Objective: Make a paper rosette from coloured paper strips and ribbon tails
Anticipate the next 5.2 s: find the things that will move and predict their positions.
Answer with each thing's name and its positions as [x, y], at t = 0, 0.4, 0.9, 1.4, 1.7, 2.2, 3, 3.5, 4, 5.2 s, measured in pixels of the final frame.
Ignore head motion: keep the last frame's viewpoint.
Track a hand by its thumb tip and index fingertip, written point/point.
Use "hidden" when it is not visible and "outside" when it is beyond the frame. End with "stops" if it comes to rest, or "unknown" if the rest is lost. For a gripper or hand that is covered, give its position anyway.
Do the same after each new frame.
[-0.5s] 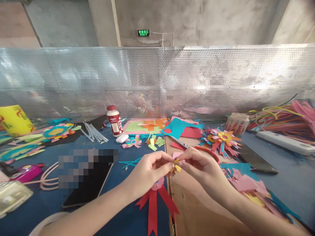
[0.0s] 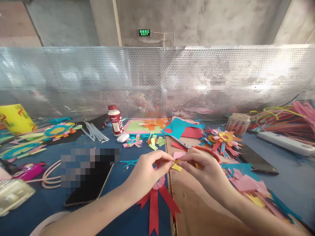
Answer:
small folded yellow paper piece: [175, 162] [176, 164] [175, 163] [175, 164] [176, 166] [174, 164] [173, 166] [175, 163] [174, 157] [174, 170]
left hand: [172, 162]/[176, 163] [173, 165]/[177, 167] [173, 162]/[175, 163] [174, 163]/[175, 165] [174, 163]/[177, 166] [172, 162]/[176, 166] [172, 167]/[173, 170] [175, 165]/[178, 166] [172, 156]/[176, 159] [173, 166]/[176, 169]
right hand: [179, 162]/[177, 165] [180, 162]/[182, 172] [179, 161]/[180, 168] [177, 163]/[178, 169] [179, 164]/[183, 173] [177, 165]/[181, 172] [174, 168]/[175, 170] [175, 167]/[177, 177] [176, 163]/[176, 170] [184, 176]/[177, 175]

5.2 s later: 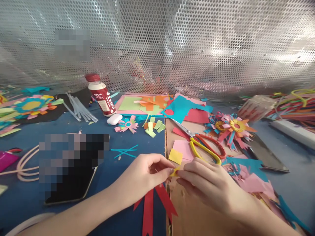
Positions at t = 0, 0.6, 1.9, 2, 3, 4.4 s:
left hand: [174, 170]/[176, 171] [174, 171]/[176, 171] [174, 174]/[178, 173] [173, 174]/[178, 173] [174, 176]/[178, 172] [174, 174]/[174, 178]
right hand: [186, 182]/[178, 179] [186, 182]/[177, 179] [182, 182]/[177, 178] [180, 181]/[176, 170] [179, 174]/[180, 177] [180, 172]/[183, 179]

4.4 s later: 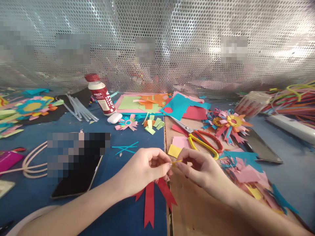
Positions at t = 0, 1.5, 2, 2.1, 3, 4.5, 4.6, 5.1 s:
small folded yellow paper piece: [174, 164] [175, 173] [176, 168] [175, 168] [171, 158] stops
left hand: [172, 166]/[172, 169] [175, 172]/[171, 178] [176, 166]/[171, 176] [175, 165]/[170, 174] [173, 159]/[171, 168] [172, 160]/[171, 158] stops
right hand: [178, 164]/[181, 170] [176, 169]/[185, 180] [176, 172]/[177, 178] [175, 172]/[176, 177] [183, 170]/[177, 164] [178, 164]/[169, 159] [178, 164]/[169, 158] [178, 165]/[169, 165]

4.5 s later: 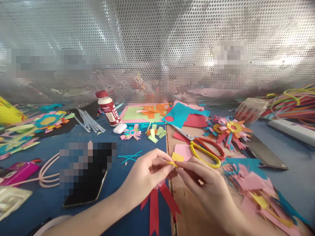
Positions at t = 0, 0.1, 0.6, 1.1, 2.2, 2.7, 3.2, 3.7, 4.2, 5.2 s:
small folded yellow paper piece: [173, 164] [173, 164] [172, 165] [173, 165] [173, 165] [175, 167] [175, 169] [175, 167] [180, 172] [179, 177]
left hand: [174, 167]/[173, 165] [174, 166]/[172, 164] [175, 168]/[173, 164] [176, 168]/[175, 166] [176, 166]/[173, 167] [175, 166]/[172, 171] [174, 165]/[173, 173] [175, 167]/[172, 173] [177, 165]/[178, 176] [179, 173]/[177, 181]
right hand: [180, 171]/[172, 166] [180, 171]/[171, 166] [180, 171]/[172, 172] [180, 172]/[172, 172] [180, 172]/[177, 179] [179, 170]/[177, 179] [177, 173]/[173, 177] [178, 171]/[179, 179] [192, 183]/[189, 191] [181, 175]/[183, 181]

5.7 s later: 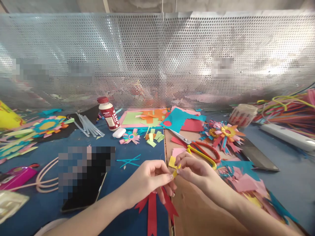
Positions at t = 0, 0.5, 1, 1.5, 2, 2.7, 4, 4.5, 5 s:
small folded yellow paper piece: [175, 173] [174, 173] [176, 175] [176, 174] [167, 165] [172, 173] [171, 176] [177, 175] [178, 176]
left hand: [174, 175]/[171, 181] [174, 179]/[172, 182] [175, 181]/[173, 184] [175, 180]/[172, 184] [172, 169]/[170, 170] [174, 176]/[175, 179] [180, 178]/[179, 182] [174, 178]/[178, 179] [174, 178]/[178, 181]
right hand: [179, 169]/[179, 176] [176, 172]/[179, 179] [175, 179]/[176, 182] [181, 162]/[180, 175] [176, 177]/[174, 176] [181, 178]/[176, 175] [187, 183]/[181, 182] [178, 175]/[175, 181] [179, 176]/[180, 182]

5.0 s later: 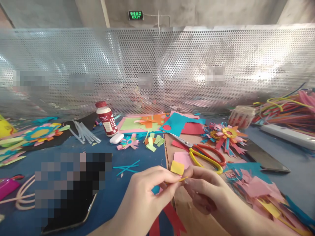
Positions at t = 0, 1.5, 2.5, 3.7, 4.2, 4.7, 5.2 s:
small folded yellow paper piece: [182, 180] [174, 181] [172, 185] [172, 180] [171, 181] [169, 183] [173, 180]
left hand: [178, 182]/[183, 185] [173, 184]/[181, 185] [177, 187]/[186, 185] [179, 179]/[181, 188] [178, 181]/[179, 188] [180, 183]/[185, 187] [182, 180]/[191, 188]
right hand: [184, 180]/[186, 187] [191, 183]/[185, 186] [193, 184]/[186, 188] [191, 200]/[182, 193] [188, 182]/[182, 181] [189, 189]/[180, 186] [193, 197]/[182, 190]

